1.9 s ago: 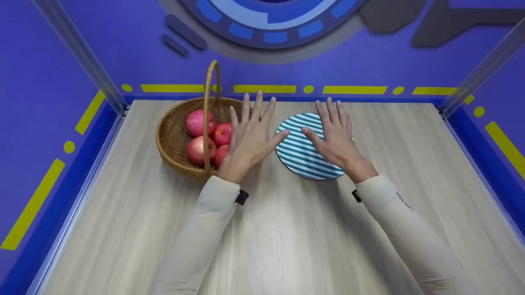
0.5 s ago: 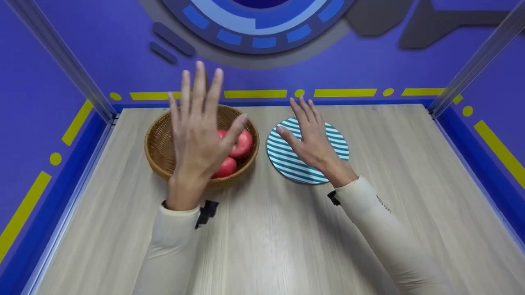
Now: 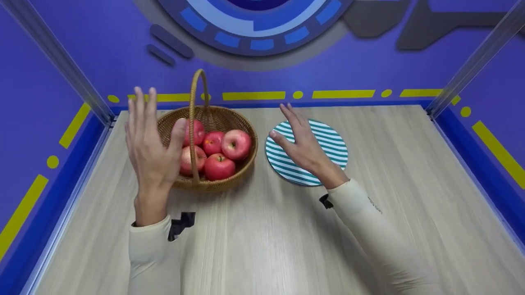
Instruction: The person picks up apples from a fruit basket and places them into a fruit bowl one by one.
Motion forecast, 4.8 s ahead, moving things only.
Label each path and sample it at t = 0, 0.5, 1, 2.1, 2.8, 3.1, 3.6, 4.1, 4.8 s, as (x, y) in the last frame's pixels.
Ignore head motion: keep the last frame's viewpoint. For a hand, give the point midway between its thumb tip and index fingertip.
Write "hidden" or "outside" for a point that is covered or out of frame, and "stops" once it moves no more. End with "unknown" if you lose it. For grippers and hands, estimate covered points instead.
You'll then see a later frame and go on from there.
wicker basket with handle: (201, 147) (201, 147) (201, 147) (199, 147) (204, 146) (207, 145) (213, 144) (217, 142) (220, 142)
left hand: (172, 108) (152, 129) (152, 139) (153, 149) (157, 150) (160, 150) (167, 149) (171, 148) (173, 146)
right hand: (278, 122) (269, 130) (260, 138) (252, 146) (256, 146) (259, 144) (265, 142) (268, 141) (270, 142)

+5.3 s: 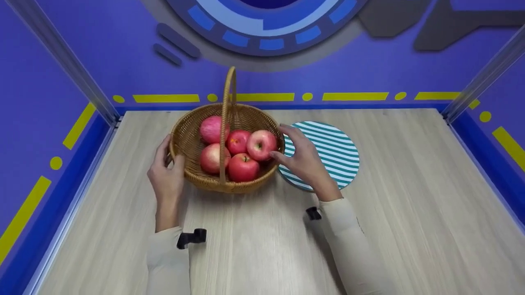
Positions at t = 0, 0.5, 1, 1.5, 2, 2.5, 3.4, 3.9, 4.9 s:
pinkish red apple: (262, 145) (260, 145) (256, 145) (260, 141) (265, 132) (284, 117) (316, 115) (317, 121) (316, 128)
right hand: (276, 144) (263, 146) (262, 146) (262, 143) (268, 133) (289, 119) (321, 116) (323, 121) (323, 126)

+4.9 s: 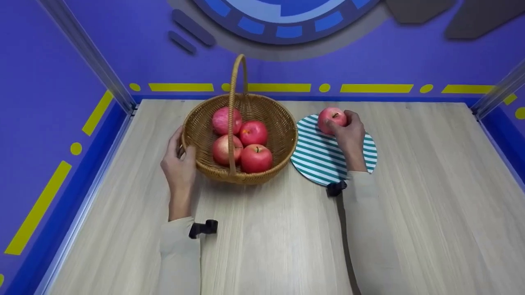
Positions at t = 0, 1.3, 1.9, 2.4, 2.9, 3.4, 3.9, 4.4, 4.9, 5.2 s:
right hand: (339, 119) (343, 107) (321, 106) (300, 114) (273, 138) (259, 154) (261, 164) (259, 164) (258, 159) (258, 152)

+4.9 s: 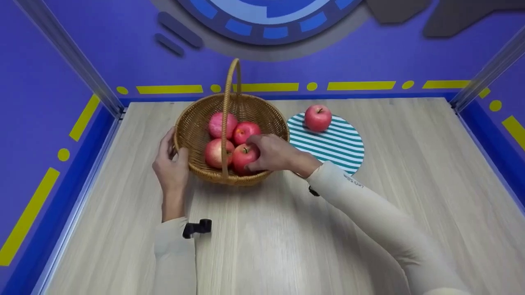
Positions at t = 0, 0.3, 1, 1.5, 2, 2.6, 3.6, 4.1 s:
red apple with green stem: (247, 159) (247, 152) (252, 136) (270, 130) (287, 124) (314, 113) (307, 127) (304, 133)
right hand: (249, 158) (249, 151) (259, 136) (276, 131) (294, 126) (319, 115) (312, 128) (309, 134)

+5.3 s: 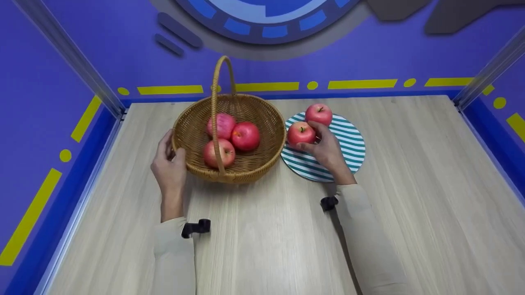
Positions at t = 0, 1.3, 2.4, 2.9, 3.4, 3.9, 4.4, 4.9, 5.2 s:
right hand: (307, 137) (310, 129) (280, 122) (262, 130) (255, 133) (250, 139) (249, 142) stops

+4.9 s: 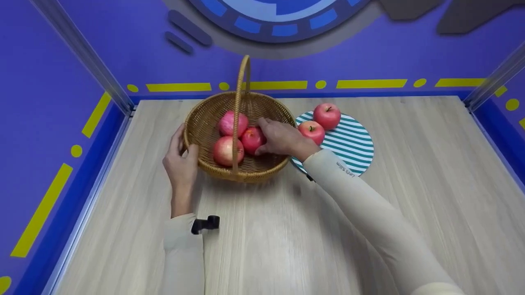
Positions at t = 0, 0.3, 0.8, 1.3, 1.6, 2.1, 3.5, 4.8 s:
deep red apple with yellow tip: (253, 140) (254, 141) (254, 140) (255, 134) (258, 126) (269, 120) (311, 122) (343, 131)
right hand: (259, 143) (256, 143) (255, 143) (256, 135) (259, 128) (273, 122) (317, 123) (349, 131)

